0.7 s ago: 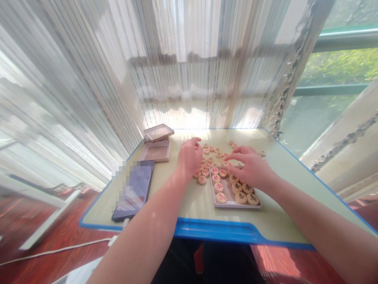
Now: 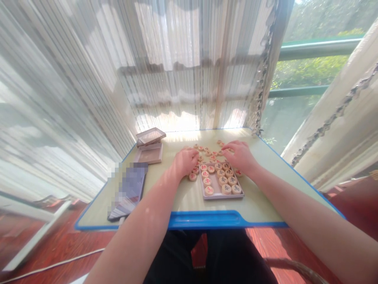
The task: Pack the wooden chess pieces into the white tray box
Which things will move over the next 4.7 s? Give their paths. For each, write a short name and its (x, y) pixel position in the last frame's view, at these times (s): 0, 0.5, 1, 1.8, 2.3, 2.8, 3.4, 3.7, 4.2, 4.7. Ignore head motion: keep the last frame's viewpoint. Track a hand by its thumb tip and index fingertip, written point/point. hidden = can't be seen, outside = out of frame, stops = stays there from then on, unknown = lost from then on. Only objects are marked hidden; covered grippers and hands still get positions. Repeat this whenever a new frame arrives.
round wooden chess piece with red character: hidden hidden hidden (196, 149) (207, 153) (212, 156) (212, 159) (212, 165) stops
left hand: (197, 155)/(201, 156) (195, 154)/(199, 155) (199, 154)/(200, 152) (197, 151)/(197, 149) (210, 156)/(209, 150) (214, 157)/(211, 149) (210, 154)/(209, 153) (201, 148)/(200, 151) (203, 150)/(203, 153) (197, 146)/(198, 150)
right hand: (224, 151)/(222, 150) (222, 152)/(220, 150) (221, 151)/(222, 142) (223, 151)/(220, 147) (215, 160)/(212, 151) (214, 160)/(213, 155) (214, 162)/(213, 158) (212, 167)/(213, 162) (211, 169)/(213, 166) (211, 169)/(213, 165)

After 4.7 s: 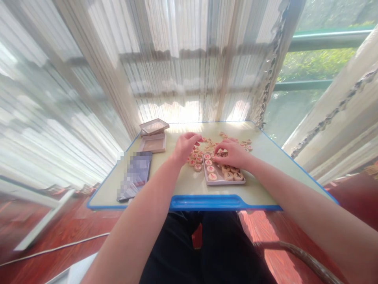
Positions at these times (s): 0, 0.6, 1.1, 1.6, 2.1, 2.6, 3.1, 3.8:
left hand: (201, 135)/(202, 140) (190, 134)/(192, 137) (192, 139)/(195, 133) (179, 127)/(189, 131) (184, 127)/(195, 133) (196, 132)/(197, 137) (185, 146)/(190, 145) (197, 141)/(198, 144)
right hand: (214, 158)/(216, 155) (215, 151)/(218, 150) (238, 135)/(233, 137) (243, 139)/(239, 139) (244, 138)/(241, 141) (229, 139)/(226, 139) (230, 142)/(227, 139) (230, 139)/(228, 137)

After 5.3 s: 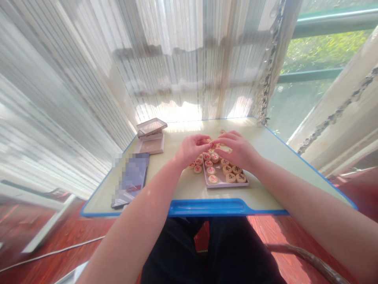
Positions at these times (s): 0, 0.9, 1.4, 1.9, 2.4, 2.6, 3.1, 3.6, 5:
round wooden chess piece with red character: (211, 144) (215, 146) (217, 147) (217, 147) (217, 164) (217, 167) (217, 168) (217, 169) (216, 166)
left hand: (215, 145)/(211, 138) (216, 146)/(218, 145) (219, 146)/(217, 148) (219, 147)/(218, 147) (203, 138)/(205, 142) (204, 138)/(205, 142) (206, 140)/(207, 145) (206, 142)/(207, 146) (207, 145)/(205, 152)
right hand: (216, 149)/(212, 145) (218, 151)/(214, 144) (215, 152)/(221, 146) (217, 152)/(218, 147) (219, 167)/(219, 163) (217, 171)/(221, 168) (218, 174)/(222, 169) (221, 169)/(221, 172) (218, 165)/(218, 168)

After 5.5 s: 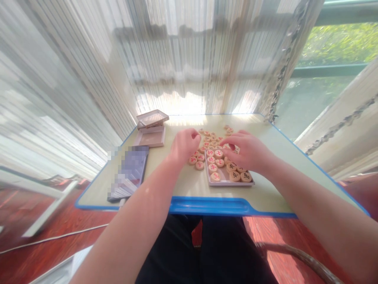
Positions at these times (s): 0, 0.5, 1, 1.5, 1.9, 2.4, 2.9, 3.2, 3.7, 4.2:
left hand: (197, 136)/(199, 139) (187, 144)/(195, 138) (194, 146)/(197, 139) (194, 146)/(201, 144) (190, 145)/(194, 131) (186, 134)/(187, 130) (190, 149)/(194, 143) (200, 167)/(202, 144) (203, 149)/(200, 146) (200, 145)/(197, 143)
right hand: (225, 150)/(221, 148) (227, 146)/(222, 144) (228, 145)/(223, 143) (227, 144)/(223, 143) (228, 142)/(223, 141) (229, 142)/(224, 142) (235, 134)/(231, 140) (232, 137)/(230, 142) (230, 139)/(230, 147) (241, 133)/(238, 126)

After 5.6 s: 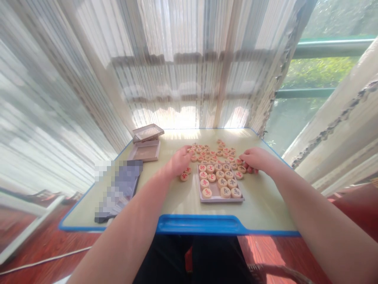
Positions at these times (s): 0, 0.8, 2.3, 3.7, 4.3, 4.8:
left hand: (193, 153)/(193, 148) (187, 146)/(191, 147) (180, 175)/(181, 161) (180, 158)/(186, 157) (179, 156)/(186, 144) (180, 157)/(187, 146)
right hand: (241, 159)/(242, 164) (232, 158)/(234, 159) (231, 159)/(234, 161) (228, 155)/(223, 154) (216, 155)/(220, 156) (221, 154)/(226, 155)

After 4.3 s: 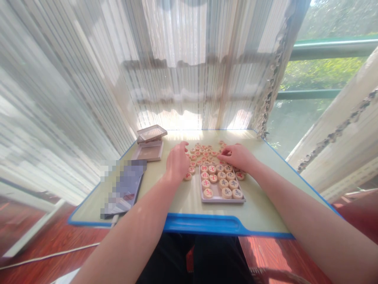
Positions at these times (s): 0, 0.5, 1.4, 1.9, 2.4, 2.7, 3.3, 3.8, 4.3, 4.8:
round wooden chess piece with red character: (220, 155) (225, 154) (214, 175) stops
round wooden chess piece with red character: hidden hidden hidden hidden hidden hidden hidden hidden (198, 160) (203, 151)
left hand: (182, 156)/(188, 145) (182, 157)/(190, 147) (190, 159)/(198, 157) (193, 160)/(201, 159) (193, 160)/(201, 158) (195, 157)/(201, 151) (195, 158)/(200, 159) (195, 158)/(199, 157) (197, 158)/(199, 157) (204, 153)/(203, 150)
right hand: (219, 156)/(223, 157) (223, 155)/(228, 156) (213, 177)/(213, 174) (213, 178)/(212, 175) (213, 176)/(213, 172) (221, 158)/(216, 155) (220, 160)/(217, 160) (220, 160)/(216, 161) (219, 161)/(216, 161) (214, 169)/(210, 158)

